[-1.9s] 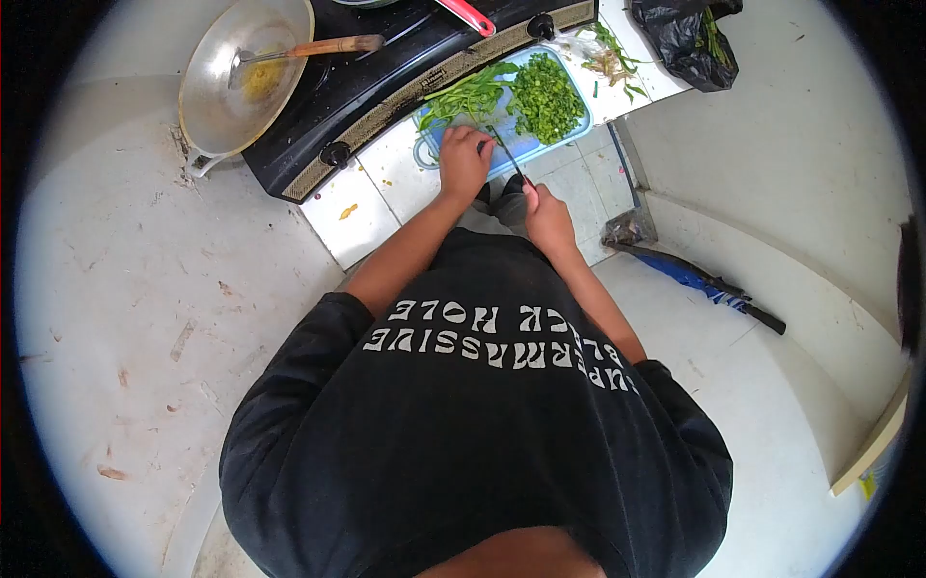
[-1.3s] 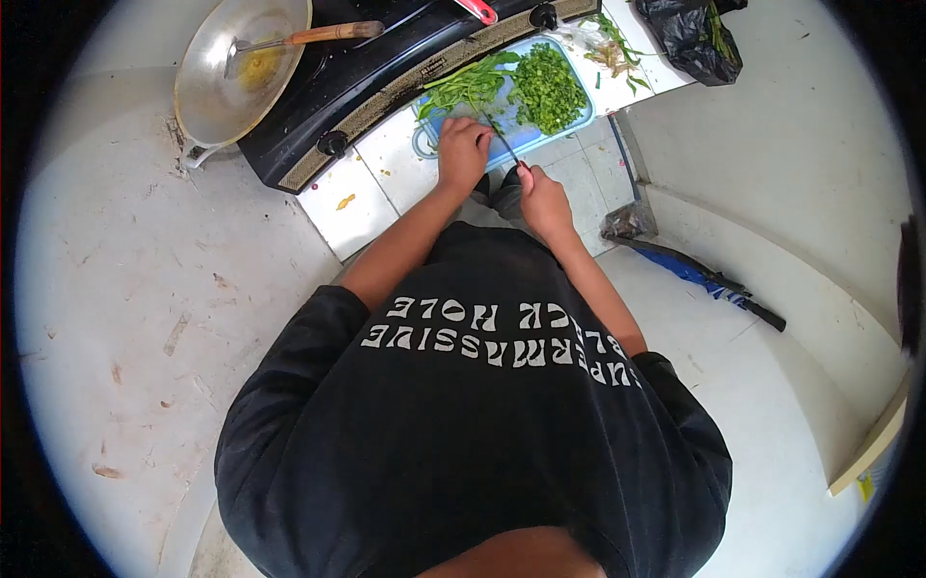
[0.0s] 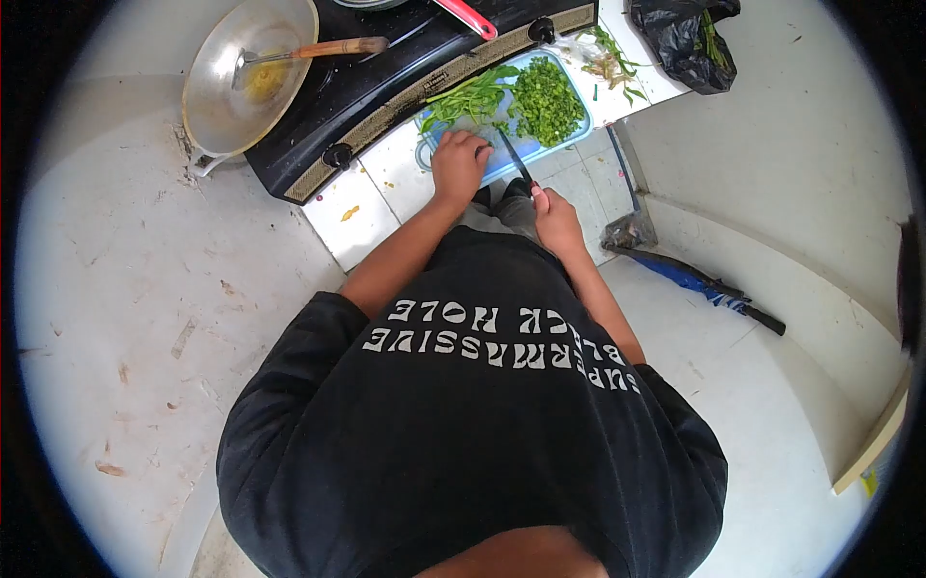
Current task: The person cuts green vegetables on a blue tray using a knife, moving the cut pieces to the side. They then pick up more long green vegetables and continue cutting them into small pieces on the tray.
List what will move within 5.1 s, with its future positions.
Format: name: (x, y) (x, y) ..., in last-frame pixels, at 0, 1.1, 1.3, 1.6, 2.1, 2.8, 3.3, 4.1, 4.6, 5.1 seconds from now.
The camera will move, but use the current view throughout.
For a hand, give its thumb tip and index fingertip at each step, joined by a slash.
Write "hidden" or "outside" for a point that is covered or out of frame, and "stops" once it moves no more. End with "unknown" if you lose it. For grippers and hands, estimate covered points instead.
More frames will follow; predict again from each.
kitchen knife with red-brown handle: (522, 168) (554, 131) (559, 119) (560, 116) (568, 107) (561, 105) (570, 111) (570, 111) (573, 120) (574, 119)
long leafy green stalks: hidden hidden hidden hidden hidden (480, 108) (480, 108) (511, 107) (495, 127) (481, 149)
left hand: (486, 151)/(484, 146) (465, 153)/(457, 143) (471, 151)/(462, 144) (475, 138)/(463, 127) (478, 107)/(473, 102) (462, 126)/(461, 118) (462, 113)/(461, 106) (514, 125)/(504, 104) (479, 148)/(474, 142) (466, 156)/(464, 152)
right hand: (536, 187)/(538, 203) (570, 151)/(568, 169) (574, 135)/(569, 155) (575, 132)/(575, 154) (584, 122)/(580, 143) (578, 121)/(577, 140) (587, 128)/(585, 147) (587, 131)/(585, 149) stops

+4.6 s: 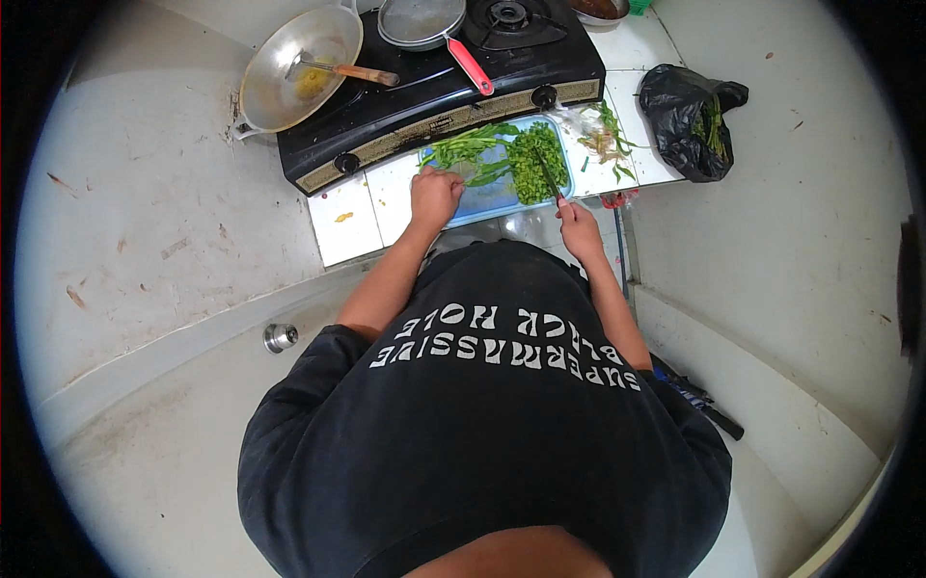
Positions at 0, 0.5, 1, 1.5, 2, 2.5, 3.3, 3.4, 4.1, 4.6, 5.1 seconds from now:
kitchen knife with red-brown handle: (553, 184) (553, 182) (548, 178) (552, 178) (538, 185) (519, 195) (513, 203) stops
long leafy green stalks: (482, 175) (456, 188) (473, 185) (476, 191) (491, 181) stops
left hand: (462, 190)/(460, 184) (441, 190)/(440, 186) (470, 184)/(472, 183) (475, 200)/(476, 186) (490, 188)/(487, 187) stops
right hand: (562, 199)/(560, 216) (563, 199)/(560, 215) (558, 196)/(556, 213) (562, 196)/(560, 214) (548, 200)/(548, 210) (532, 212)/(537, 225) (521, 221)/(526, 231) stops

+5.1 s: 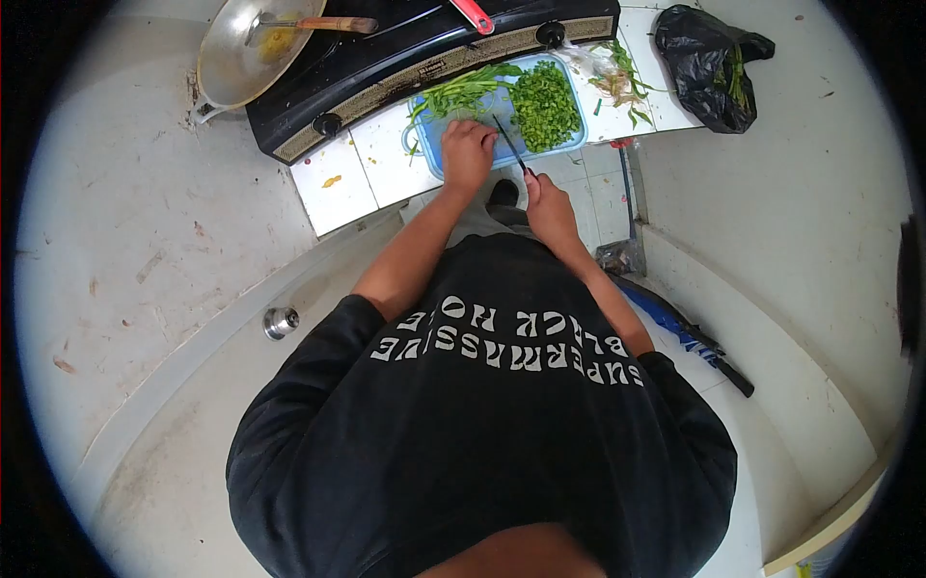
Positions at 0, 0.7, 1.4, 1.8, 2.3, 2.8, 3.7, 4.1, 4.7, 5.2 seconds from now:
long leafy green stalks: (493, 133) (492, 134) (487, 138) (486, 135) (487, 137) (488, 137) (480, 142) (483, 140) (476, 142) (476, 144)
left hand: (493, 137)/(493, 134) (490, 139)/(489, 137) (486, 139)/(484, 136) (487, 141)/(485, 139) (488, 140)/(485, 138) (484, 147)/(483, 141) (482, 145)/(480, 142) stops

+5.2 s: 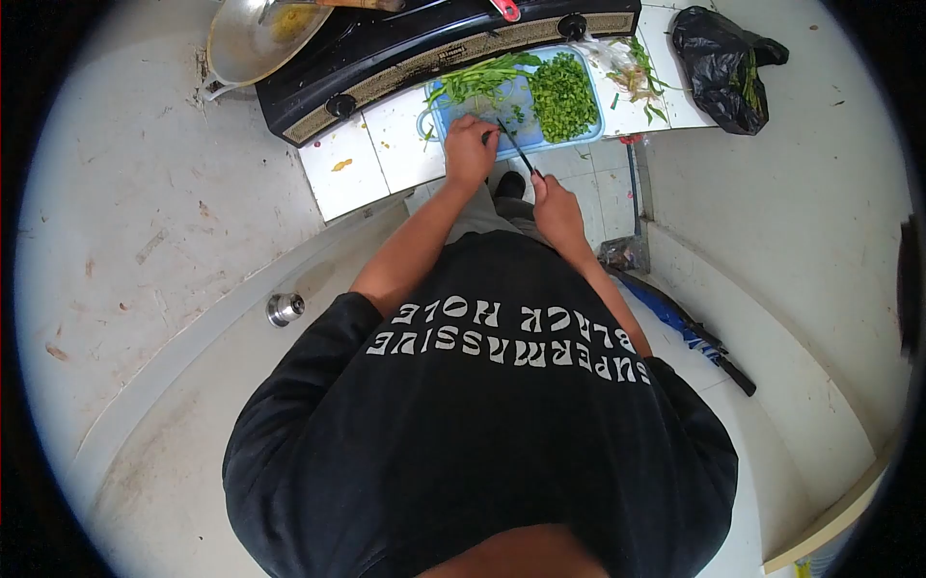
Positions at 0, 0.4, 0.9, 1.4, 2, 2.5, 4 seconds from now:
kitchen knife with red-brown handle: (524, 156) (518, 145) (513, 151) (515, 149) (504, 149) (507, 157) (496, 160)
long leafy green stalks: (493, 131) (490, 129) (491, 133) (485, 134) (485, 132) (480, 135) (467, 139)
left hand: (494, 136)/(494, 131) (494, 134)/(492, 130) (493, 135)/(493, 131) (490, 137)/(488, 134) (489, 140)/(490, 135) (488, 136)/(486, 133) (477, 136)/(460, 131)
right hand: (535, 177)/(541, 189) (528, 168)/(534, 180) (522, 172)/(530, 185) (522, 169)/(528, 181) (510, 170)/(519, 182) (515, 181)/(519, 194) (505, 183)/(510, 196)

